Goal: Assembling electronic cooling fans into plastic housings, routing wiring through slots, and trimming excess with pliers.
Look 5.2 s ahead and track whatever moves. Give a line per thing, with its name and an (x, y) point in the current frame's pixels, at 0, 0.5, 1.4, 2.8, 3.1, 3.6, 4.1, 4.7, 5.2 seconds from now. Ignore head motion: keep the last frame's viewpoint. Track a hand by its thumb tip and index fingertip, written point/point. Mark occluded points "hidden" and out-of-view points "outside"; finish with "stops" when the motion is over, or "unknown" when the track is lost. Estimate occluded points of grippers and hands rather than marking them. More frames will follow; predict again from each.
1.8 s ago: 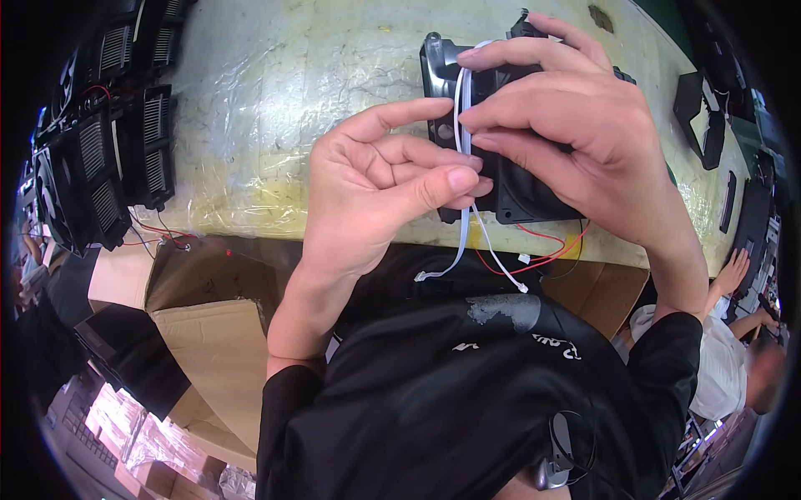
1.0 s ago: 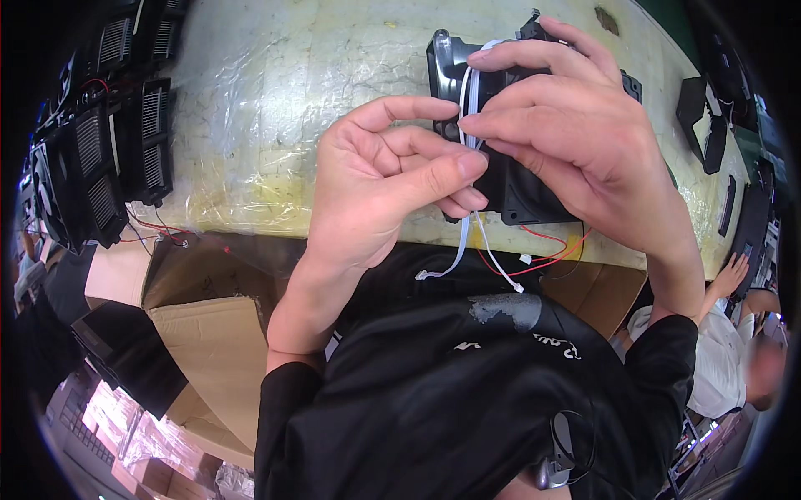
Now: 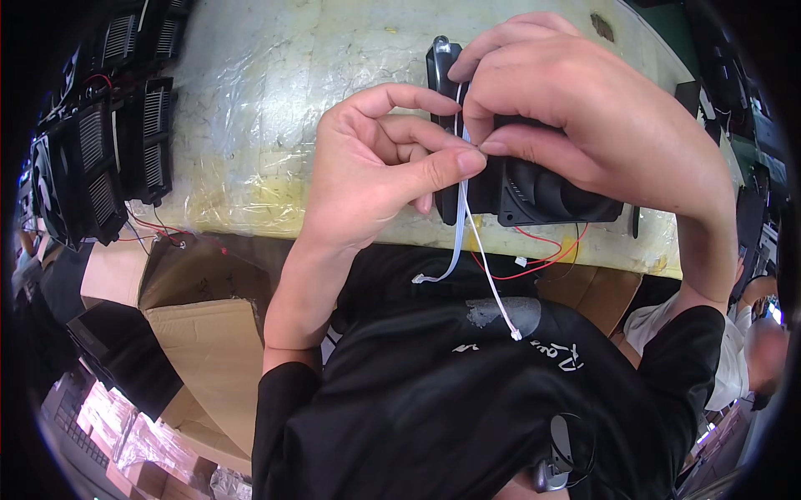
black cooling fan with heatsink and wires: (532, 137) (524, 135) (531, 136) (544, 137) (544, 137) (544, 137) (544, 137) (557, 138) (559, 136)
green-handled cutting pliers: (635, 221) (635, 221) (635, 221) (539, 190) (529, 189) (519, 186) (656, 193) stops
thin white zip tie: (478, 147) (479, 153) (483, 192) (456, 152) (463, 149) (460, 137) hidden hidden hidden
left hand: (474, 158)/(453, 115) (470, 166)/(450, 121) (473, 187)/(480, 171) (442, 154)/(444, 136) (446, 151)/(449, 139) (418, 127)/(436, 128) (293, 228)/(293, 229) unknown
right hand: (500, 146)/(502, 133) (508, 145)/(513, 135) (513, 196)/(521, 192) (619, 246)/(586, 155) (592, 241)/(559, 152) (545, 250)/(564, 181) (658, 197)/(686, 176) (511, 209)/(491, 141) (519, 192)/(514, 135)

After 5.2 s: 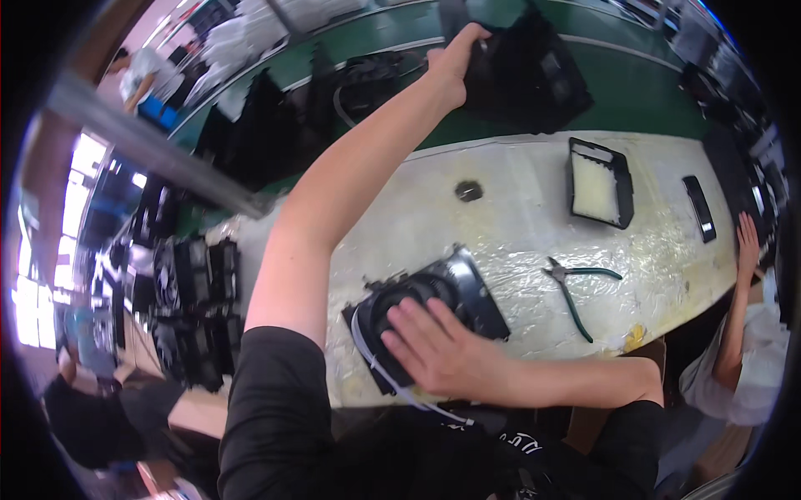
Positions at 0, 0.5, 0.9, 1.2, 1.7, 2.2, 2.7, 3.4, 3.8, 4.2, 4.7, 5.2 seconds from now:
black cooling fan with heatsink and wires: (423, 319) (597, 321) (654, 293) (539, 350) (481, 347) (492, 328) (460, 325) (459, 206) (528, 51) (587, 109) stops
black plastic housing: (519, 72) (259, 287) (379, 312) (376, 298) (390, 274) (395, 276) (391, 283) (417, 170) (517, 49) (580, 113) stops
black cooling fan with heatsink and wires: (376, 82) (376, 82) (376, 82) (376, 82) (376, 82) (376, 82) (376, 82) (376, 82) (376, 82) (376, 82) (437, 60) (436, 60)
left hand: (485, 36)/(470, 49) (356, 266)/(281, 226) (365, 356)/(345, 316) (336, 289)/(332, 274) (363, 353)/(327, 308) (357, 357)/(336, 308) (349, 336)/(332, 300) (334, 229)/(415, 196) (500, 25)/(480, 43) (412, 59)/(378, 82) (443, 57)/(421, 82) (451, 59)/(434, 71)
right hand: (421, 360)/(398, 331) (623, 350)/(627, 301) (702, 311)/(669, 282) (641, 344)/(604, 324) (548, 344)/(509, 321) (549, 338)/(516, 311) (537, 348)/(512, 319) (572, 139)/(545, 150) (586, 49)/(575, 52) (613, 57)/(608, 63) (632, 79)/(626, 68) (635, 103)/(628, 89)

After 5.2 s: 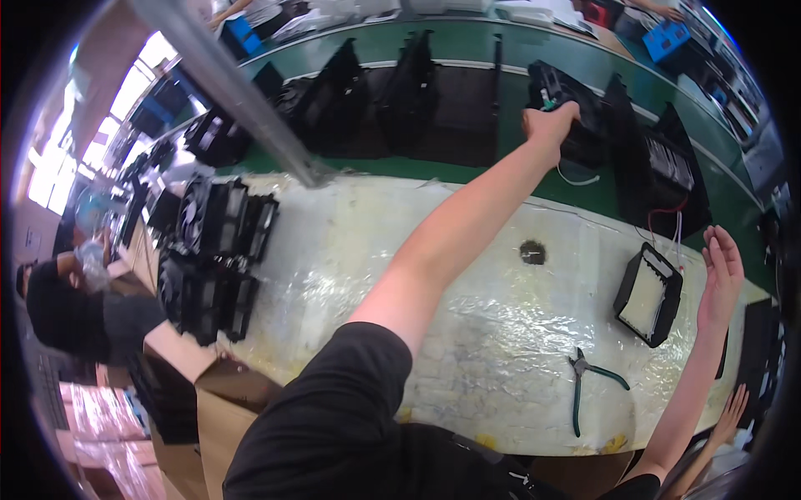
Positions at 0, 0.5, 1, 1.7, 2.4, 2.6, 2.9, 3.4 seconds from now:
black cooling fan with heatsink and wires: (566, 115) (466, 395) (437, 428) (447, 334) (446, 334) (447, 334) (448, 336) (452, 339)
left hand: (573, 116)/(550, 118) (429, 421)/(450, 319) (396, 432)/(376, 386) (379, 339)/(385, 309) (366, 342)/(381, 309) (368, 342)/(382, 310) (368, 342)/(383, 310) (367, 344)/(383, 320)
right hand: (715, 242)/(714, 225) (520, 448)/(515, 187) (472, 481)/(514, 293) (475, 318)/(486, 293) (652, 311)/(649, 301) (662, 307)/(658, 295) (653, 312)/(653, 300) (676, 292)/(674, 286)

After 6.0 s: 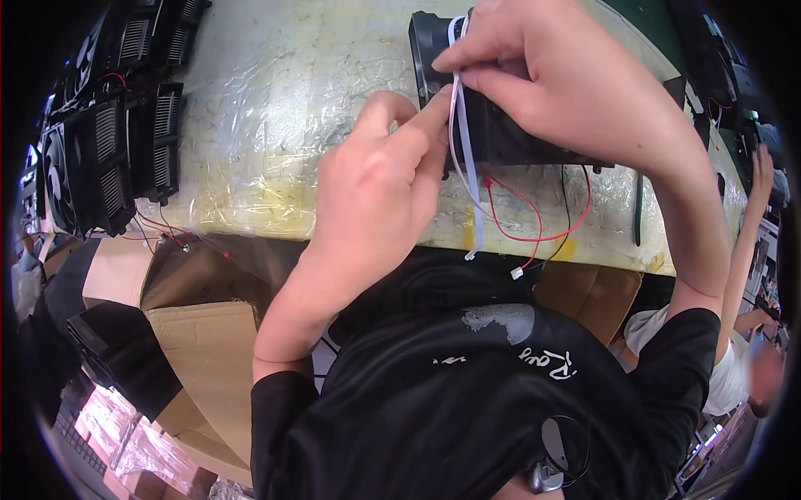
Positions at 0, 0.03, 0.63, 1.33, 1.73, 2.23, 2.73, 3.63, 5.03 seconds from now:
black cooling fan with heatsink and wires: (507, 100) (507, 99) (514, 90) (509, 91) (508, 92) (508, 93) (506, 94) (510, 94) (529, 86)
thin white zip tie: (456, 79) (455, 82) (467, 87) (462, 96) (463, 96) (463, 95) (465, 101) (468, 92) (449, 111)
left hand: (436, 132)/(447, 93) (435, 133)/(446, 96) (461, 120)/(471, 105) (460, 115)/(443, 89) (461, 114)/(442, 84) (457, 115)/(444, 88) (467, 109)/(446, 79) (470, 105)/(441, 58) (445, 125)/(456, 105)
right hand: (492, 85)/(472, 88) (494, 85)/(474, 88) (486, 84)/(463, 69) (485, 92)/(464, 78) (487, 93)/(467, 79) (485, 91)/(465, 79) (492, 87)/(476, 84) (468, 82)/(479, 75) (478, 131)/(468, 108)

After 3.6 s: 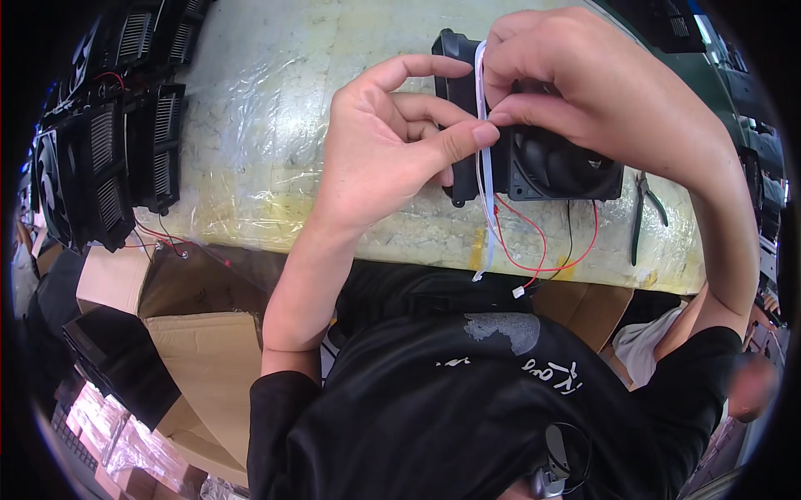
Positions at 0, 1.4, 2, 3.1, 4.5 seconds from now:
green-handled cutting pliers: (646, 207) (646, 207) (646, 207) (529, 153) (646, 215)
black cooling fan with heatsink and wires: (532, 125) (549, 116) (543, 118) stops
thin white zip tie: (491, 120) (469, 137) (470, 121) (478, 128) hidden
left hand: (491, 133)/(462, 78) (461, 149)/(476, 131) (455, 135)/(462, 116) (462, 124)/(461, 121) unknown
right hand: (497, 115)/(505, 105) (497, 160)/(491, 139) (637, 189)/(665, 165) (587, 206)/(545, 136) (510, 176)/(496, 110)

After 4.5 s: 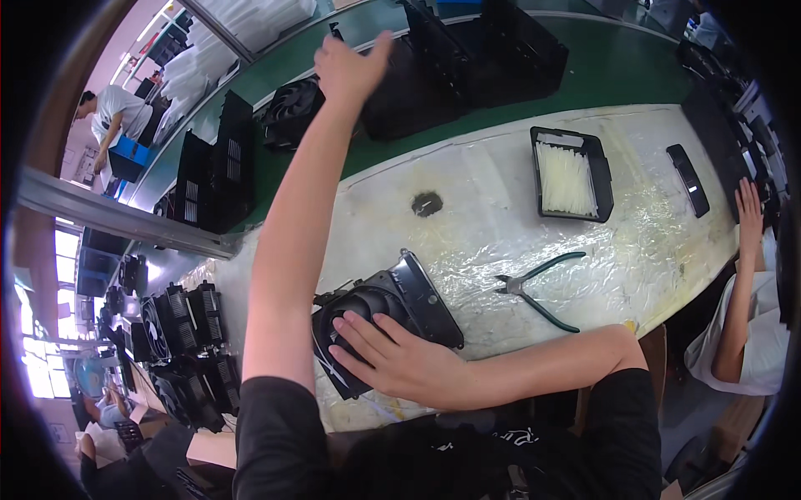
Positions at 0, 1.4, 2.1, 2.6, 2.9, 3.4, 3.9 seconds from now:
black cooling fan with heatsink and wires: (388, 322) (529, 352) (442, 351) (465, 341) (423, 335) (403, 320) (464, 57)
black plastic housing: (400, 85) (339, 337) (325, 308) (318, 322) (338, 299) (349, 285) (450, 62)
left hand: (389, 43)/(342, 43) (279, 319)/(293, 292) (320, 376)/(301, 334) (310, 374)/(302, 328) (299, 345)/(308, 314) (340, 368)/(367, 335) (420, 38)/(394, 43)
right hand: (379, 369)/(342, 345) (604, 381)/(562, 348) (496, 360)/(455, 341) (503, 349)/(478, 335) (492, 364)/(470, 329) (489, 289)/(462, 259) (531, 61)/(502, 43)

